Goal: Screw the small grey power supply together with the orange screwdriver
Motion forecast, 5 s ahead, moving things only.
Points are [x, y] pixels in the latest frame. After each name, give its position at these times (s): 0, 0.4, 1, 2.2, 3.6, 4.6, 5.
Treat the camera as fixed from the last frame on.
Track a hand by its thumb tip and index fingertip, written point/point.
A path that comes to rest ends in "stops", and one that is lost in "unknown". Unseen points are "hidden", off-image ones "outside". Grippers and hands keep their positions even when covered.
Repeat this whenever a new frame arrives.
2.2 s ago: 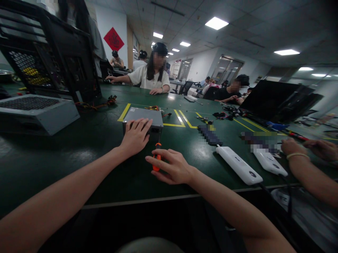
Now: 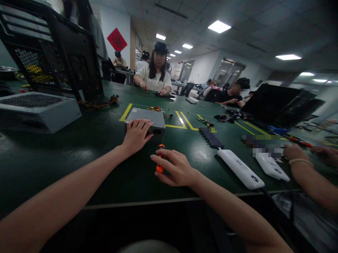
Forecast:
right hand: [155, 175]/[154, 159] [154, 176]/[153, 159] [156, 175]/[159, 159] [157, 173]/[156, 158] [160, 169]/[160, 156] [160, 168]/[161, 157] [158, 171]/[160, 157]

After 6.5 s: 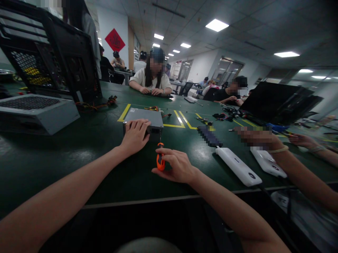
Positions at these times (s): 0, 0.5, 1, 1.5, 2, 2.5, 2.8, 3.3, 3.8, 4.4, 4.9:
orange and black screwdriver: [161, 152] [163, 151] [160, 151] [159, 151] [166, 148] [166, 145] [166, 145] [168, 146] stops
right hand: [154, 172]/[160, 161] [155, 174]/[160, 160] [156, 171]/[157, 159] [155, 172]/[154, 158] [160, 160]/[158, 155] [162, 157]/[165, 152] [164, 154]/[165, 150] [165, 151]/[169, 148] [169, 153]/[172, 150] [168, 155]/[166, 149] [167, 156]/[167, 149]

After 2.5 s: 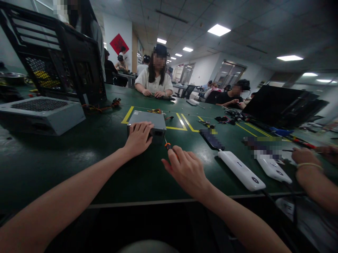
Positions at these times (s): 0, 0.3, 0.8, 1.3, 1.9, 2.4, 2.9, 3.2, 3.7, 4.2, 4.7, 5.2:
right hand: [166, 159]/[168, 154] [167, 156]/[169, 153] [168, 153]/[172, 151] [172, 155]/[175, 152] [171, 157]/[170, 152] [171, 158]/[171, 151] [170, 159]/[169, 152] [173, 158]/[171, 152] [170, 158]/[171, 151] [173, 159]/[172, 151] stops

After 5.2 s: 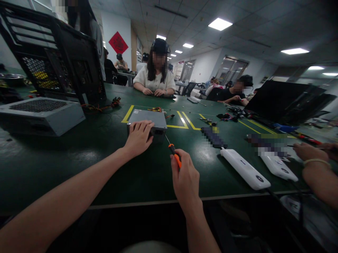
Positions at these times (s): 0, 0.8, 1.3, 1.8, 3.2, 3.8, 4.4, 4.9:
right hand: [174, 158]/[173, 152] [173, 160]/[171, 153] [172, 159]/[173, 152] [172, 158]/[172, 150] [175, 159]/[173, 152] [170, 162]/[167, 152] [172, 159]/[174, 151] [172, 161]/[169, 152]

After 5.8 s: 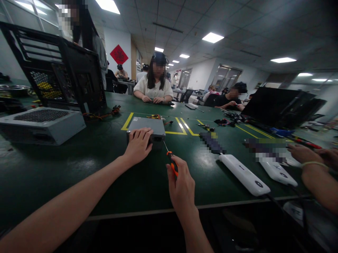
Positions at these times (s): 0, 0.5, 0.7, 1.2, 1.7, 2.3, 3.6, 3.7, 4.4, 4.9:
right hand: [170, 166]/[171, 157] [170, 166]/[170, 159] [170, 168]/[168, 158] [167, 167]/[165, 156] [168, 169]/[164, 158] [169, 166]/[164, 157] [172, 167]/[169, 158] [172, 167]/[169, 158] [172, 164]/[172, 160] [173, 165]/[173, 160]

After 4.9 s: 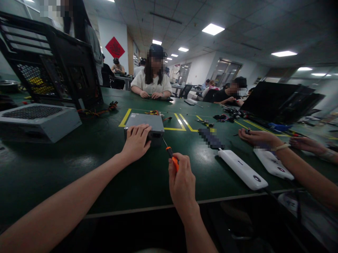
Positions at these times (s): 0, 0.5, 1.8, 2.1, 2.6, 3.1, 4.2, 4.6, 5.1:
right hand: [172, 161]/[172, 156] [168, 161]/[167, 154] [170, 162]/[168, 152] [168, 160]/[170, 152] [170, 158]/[169, 150] [172, 157]/[172, 150] [168, 159]/[174, 159] [169, 157]/[177, 162] [169, 158]/[171, 152]

